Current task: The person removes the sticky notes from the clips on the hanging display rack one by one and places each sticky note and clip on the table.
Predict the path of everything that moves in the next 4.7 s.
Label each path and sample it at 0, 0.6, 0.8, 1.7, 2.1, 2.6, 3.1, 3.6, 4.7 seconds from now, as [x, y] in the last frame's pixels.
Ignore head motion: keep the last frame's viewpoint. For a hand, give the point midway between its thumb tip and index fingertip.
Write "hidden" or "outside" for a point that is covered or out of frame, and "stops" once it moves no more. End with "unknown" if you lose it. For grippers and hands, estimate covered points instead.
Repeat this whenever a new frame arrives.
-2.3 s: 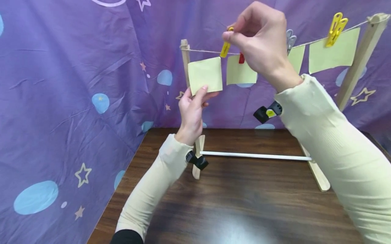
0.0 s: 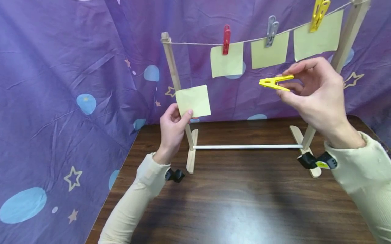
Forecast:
small yellow clothespin: [276, 83] [272, 102] [272, 110] [260, 145] [255, 158] [253, 168] [253, 171] stops
pale yellow sticky note: [193, 102] [202, 118] [202, 123] [209, 151] [211, 158] [211, 164] stops
left hand: [197, 109] [202, 122] [202, 127] [209, 147] [212, 156] [213, 163] [212, 167] [212, 168] [210, 163]
right hand: [288, 84] [284, 105] [284, 112] [270, 146] [263, 158] [262, 165] [261, 169] [261, 171] [264, 154]

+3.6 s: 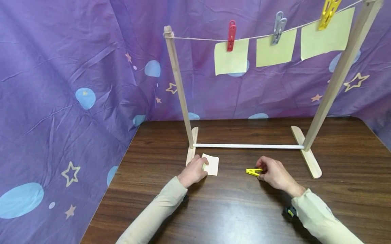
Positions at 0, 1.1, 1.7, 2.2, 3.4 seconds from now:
left hand: [212, 167] [210, 162] [208, 123] [218, 84] [234, 64]
right hand: [262, 171] [265, 154] [268, 99] [263, 47] [234, 28]

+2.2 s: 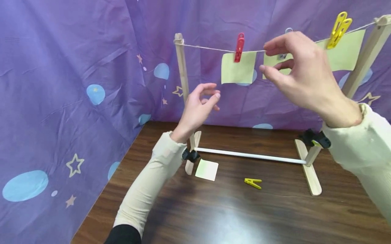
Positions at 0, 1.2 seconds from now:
left hand: [223, 91] [241, 73]
right hand: [270, 60] [244, 39]

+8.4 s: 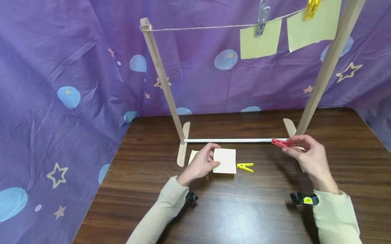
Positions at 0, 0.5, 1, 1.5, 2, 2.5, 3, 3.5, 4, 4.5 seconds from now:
red clothespin: [280, 144] [279, 149] [278, 153] [274, 158] [274, 160] [275, 161] stops
pale yellow sticky note: [225, 161] [225, 175] [228, 182] [231, 182] [234, 183] stops
left hand: [225, 154] [227, 167] [229, 173] [232, 175] [235, 176] [235, 175] [231, 161] [219, 123] [228, 84] [235, 62]
right hand: [288, 144] [287, 148] [284, 154] [279, 159] [279, 162] [280, 160] [289, 142] [308, 100] [307, 40] [283, 13]

